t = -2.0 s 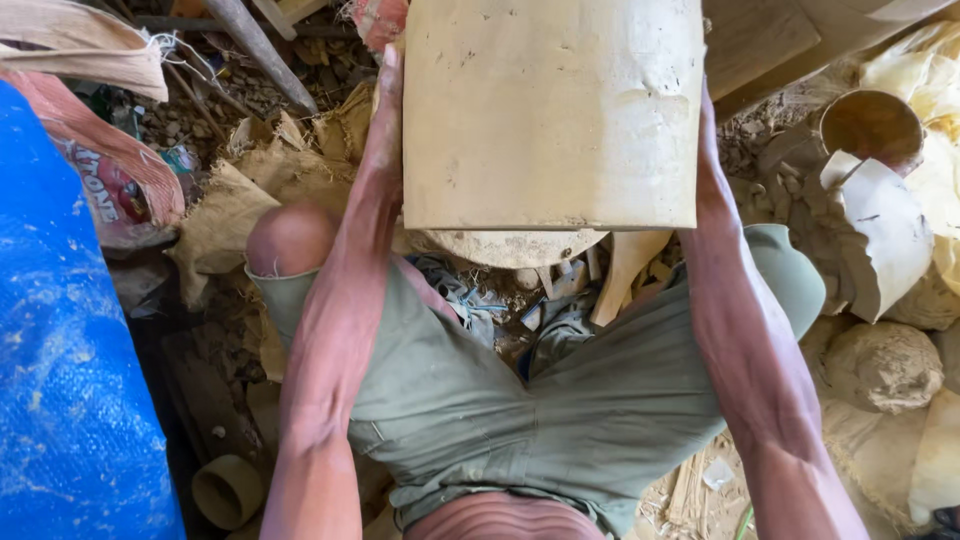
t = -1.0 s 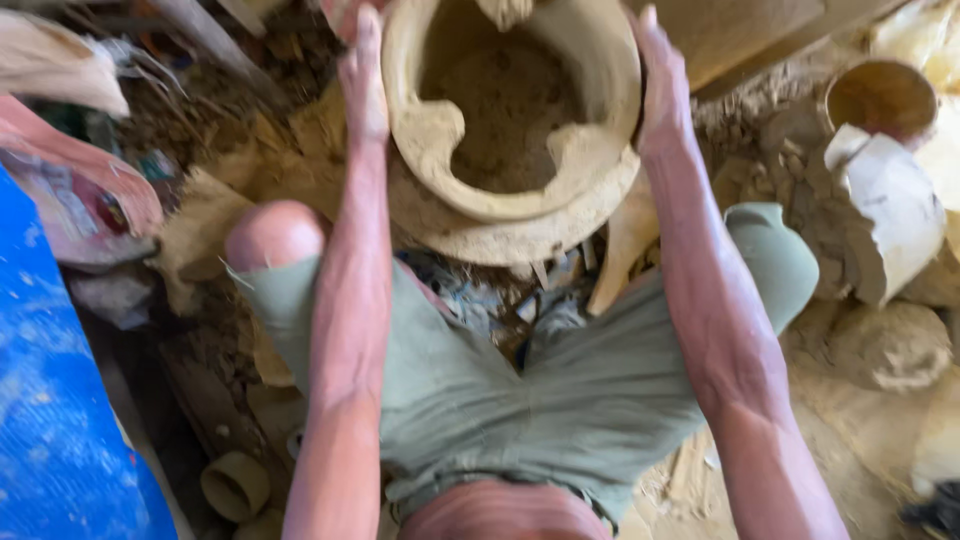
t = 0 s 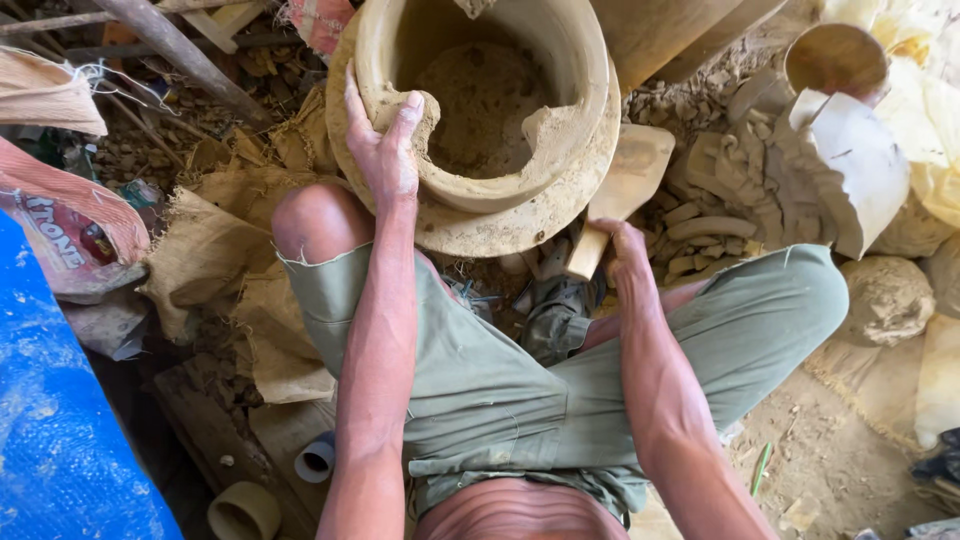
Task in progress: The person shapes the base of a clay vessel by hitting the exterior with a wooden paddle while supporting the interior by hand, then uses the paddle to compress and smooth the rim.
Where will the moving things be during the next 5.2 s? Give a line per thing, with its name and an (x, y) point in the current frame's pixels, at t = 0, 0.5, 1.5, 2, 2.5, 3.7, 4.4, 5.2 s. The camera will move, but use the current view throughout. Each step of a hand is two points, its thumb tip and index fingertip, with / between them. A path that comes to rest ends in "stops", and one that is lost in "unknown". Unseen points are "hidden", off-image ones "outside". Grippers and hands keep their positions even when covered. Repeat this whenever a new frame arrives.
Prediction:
cylindrical clay vessel: (480, 93) (470, 84) (463, 84) (457, 81) (461, 81) (444, 82) (439, 70) (445, 82)
wooden paddle: (621, 192) (608, 74) outside outside outside (792, 66) (702, 80) (683, 88)
left hand: (418, 95)/(351, 60) (437, 145)/(342, 106) (424, 154)/(339, 97) (420, 143)/(337, 118) (402, 139)/(330, 77) (536, 18)/(513, 49) (535, 15)/(500, 43) (536, 22)/(523, 38)
right hand: (595, 219)/(596, 216) (643, 192)/(727, 117) (618, 146)/(665, 37) (630, 107)/outside (616, 119)/(709, 0) (664, 158)/(707, 93) (636, 183)/(675, 129) (628, 178)/(669, 120)

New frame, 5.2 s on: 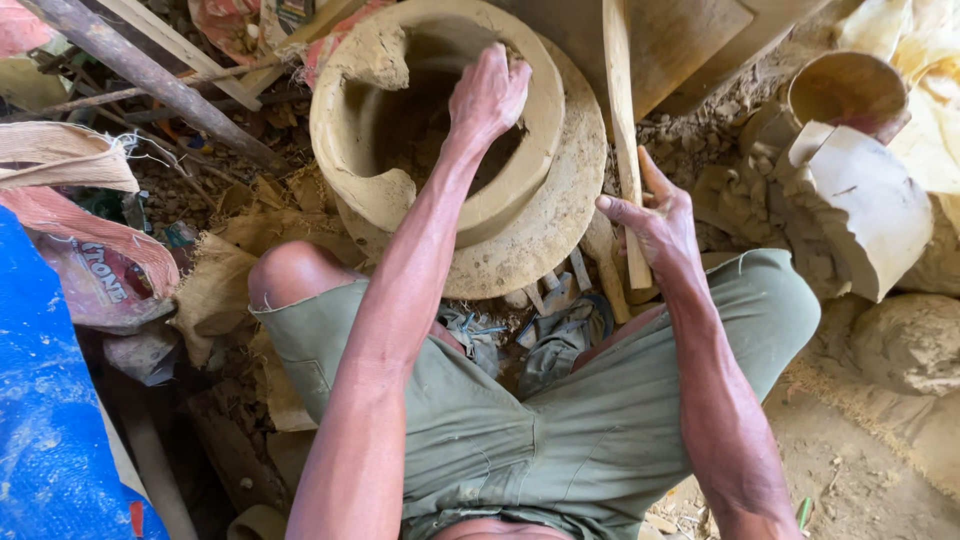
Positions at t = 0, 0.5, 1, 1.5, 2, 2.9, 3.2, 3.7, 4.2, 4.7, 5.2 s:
cylindrical clay vessel: (435, 120) (430, 121) (427, 100) (442, 109) (423, 105) (406, 119) (410, 124) (424, 115) (433, 110) (427, 121) (444, 133)
wooden paddle: (624, 120) (628, 129) (629, 120) (620, 115) (617, 123) (602, 232) stops
small lump of clay: hidden hidden hidden hidden hidden hidden hidden (884, 186) (538, 88) (521, 71) (557, 63)
left hand: (516, 59)/(505, 74) (511, 65)/(502, 75) (507, 47)/(494, 35) (515, 56)/(519, 64) (509, 57)/(503, 60) (522, 68)/(508, 57) (507, 67)/(504, 51) (504, 55)/(517, 61) (505, 52)/(516, 61) (504, 85)/(509, 60) (510, 87)/(519, 68)
right hand: (595, 203)/(641, 144) (601, 204)/(646, 145) (605, 209)/(655, 145) (598, 206)/(647, 147) (586, 200)/(631, 141) (812, 209)/(874, 182) (838, 220)/(871, 198) (859, 181)/(857, 164) (532, 96)/(549, 64) (524, 72)/(526, 71) (557, 66)/(589, 29)

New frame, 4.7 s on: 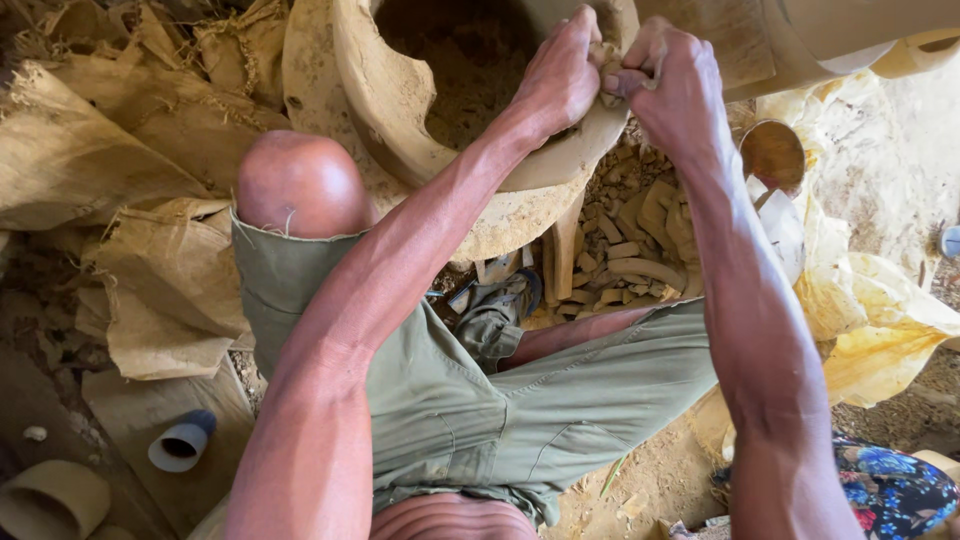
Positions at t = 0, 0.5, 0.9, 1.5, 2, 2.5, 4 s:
cylindrical clay vessel: (477, 72) (470, 88) (476, 55) (479, 69) (485, 45) (477, 45) (502, 78)
small lump of clay: (615, 67) (622, 67) (626, 43) (630, 39) (622, 74) (622, 79) (611, 145)
left hand: (579, 71)/(595, 46) (578, 73)/(590, 55) (585, 61)/(587, 10) (586, 61)/(596, 42) (603, 80)/(593, 41) (595, 61)/(584, 55) (524, 210)/(561, 101)
right hand: (617, 69)/(621, 70) (623, 69)/(660, 45) (616, 59)/(644, 18) (624, 68)/(638, 47) (617, 99)/(629, 62) (601, 86)/(630, 64) (636, 141)/(606, 106)

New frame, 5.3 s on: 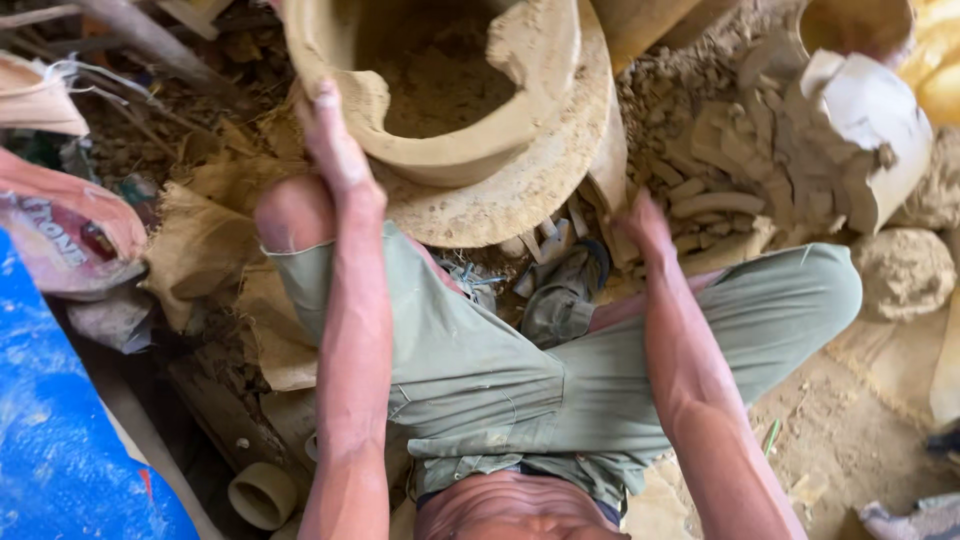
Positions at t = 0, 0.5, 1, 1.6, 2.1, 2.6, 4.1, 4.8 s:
cylindrical clay vessel: (432, 67) (439, 36) (431, 54) (415, 44) (444, 44) (428, 35) (441, 19) (446, 32)
wooden paddle: (610, 165) (610, 158) (655, 93) (502, 69) outside outside outside (533, 6)
round turntable board: (462, 108) (462, 108) (462, 108) (462, 108) (456, 87) (450, 91) (453, 83) (459, 97)
left hand: (323, 81)/(298, 69) (334, 74)/(296, 68) (395, 93)/(304, 76) (411, 102)/(303, 87) (405, 95)/(310, 58) (415, 87)/(317, 79) (411, 75)/(327, 48) (397, 89)/(311, 58)
right hand: (605, 218)/(633, 193) (617, 216)/(648, 165) (648, 205)/(699, 146) (613, 193)/(618, 85) (618, 166)/(644, 49) (601, 106)/outside (616, 114)/outside (624, 139)/(643, 21)

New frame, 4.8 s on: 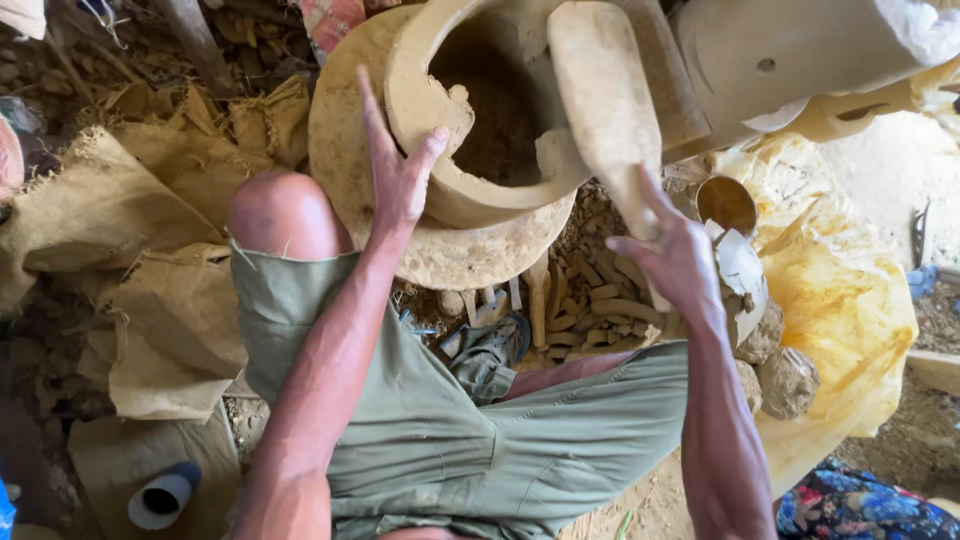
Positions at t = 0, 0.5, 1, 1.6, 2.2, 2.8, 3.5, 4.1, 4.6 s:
cylindrical clay vessel: (502, 105) (505, 108) (513, 113) (501, 116) (510, 117) (539, 134) (568, 137) (566, 145) (507, 114)
wooden paddle: (615, 127) (690, 126) (757, 133) (608, 141) (672, 128) (744, 282) (556, 237) (567, 246) (541, 232)
left hand: (444, 134)/(357, 69) (452, 133)/(360, 80) (458, 123)/(370, 67) (446, 126)/(357, 76) (453, 140)/(368, 69) (527, 180)/(533, 103) (573, 219)/(584, 164) (555, 224)/(570, 171) (573, 182)/(551, 166)
right hand: (611, 244)/(654, 162) (634, 239)/(702, 160) (662, 215)/(747, 178) (609, 255)/(638, 175) (611, 233)/(673, 160) (657, 298)/(691, 285) (509, 304)/(550, 261) (520, 276)/(546, 254) (489, 288)/(520, 255)

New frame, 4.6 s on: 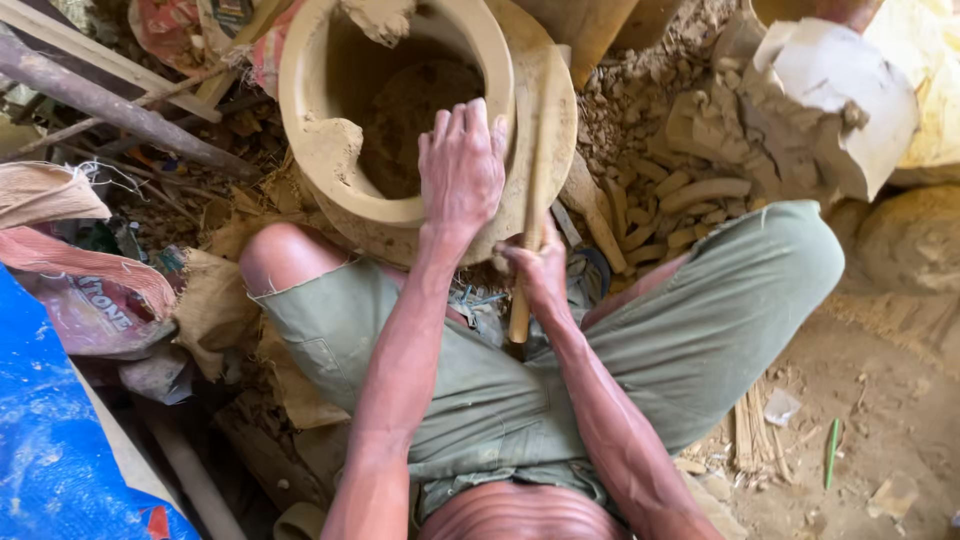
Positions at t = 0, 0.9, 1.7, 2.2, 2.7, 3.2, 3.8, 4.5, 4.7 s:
cylindrical clay vessel: (396, 102) (425, 94) (435, 80) (435, 87) (418, 98) (395, 118) (395, 124) (401, 104) (412, 86)
wooden paddle: (538, 172) (637, 146) (731, 134) (541, 112) (552, 174) (528, 145) (526, 134) (530, 118) (629, 99)
round turntable board: (438, 129) (454, 131) (457, 121) (455, 129) (450, 136) (444, 141) (438, 144) (445, 141) (450, 133)
left hand: (499, 117)/(481, 113) (484, 147)/(485, 136) (509, 129)/(489, 110) (513, 133)/(488, 129) (503, 133)/(475, 145) (487, 129)/(473, 127) (476, 133)/(466, 133) (484, 145)/(462, 151) (483, 152)/(464, 158)
right hand: (504, 252)/(534, 204) (546, 203)/(568, 185) (656, 131)/(661, 128) (526, 207)/(568, 145) (511, 239)/(524, 220) (504, 222)/(545, 172) (488, 223)/(528, 181) (503, 211)/(533, 150) (576, 180)/(592, 147)

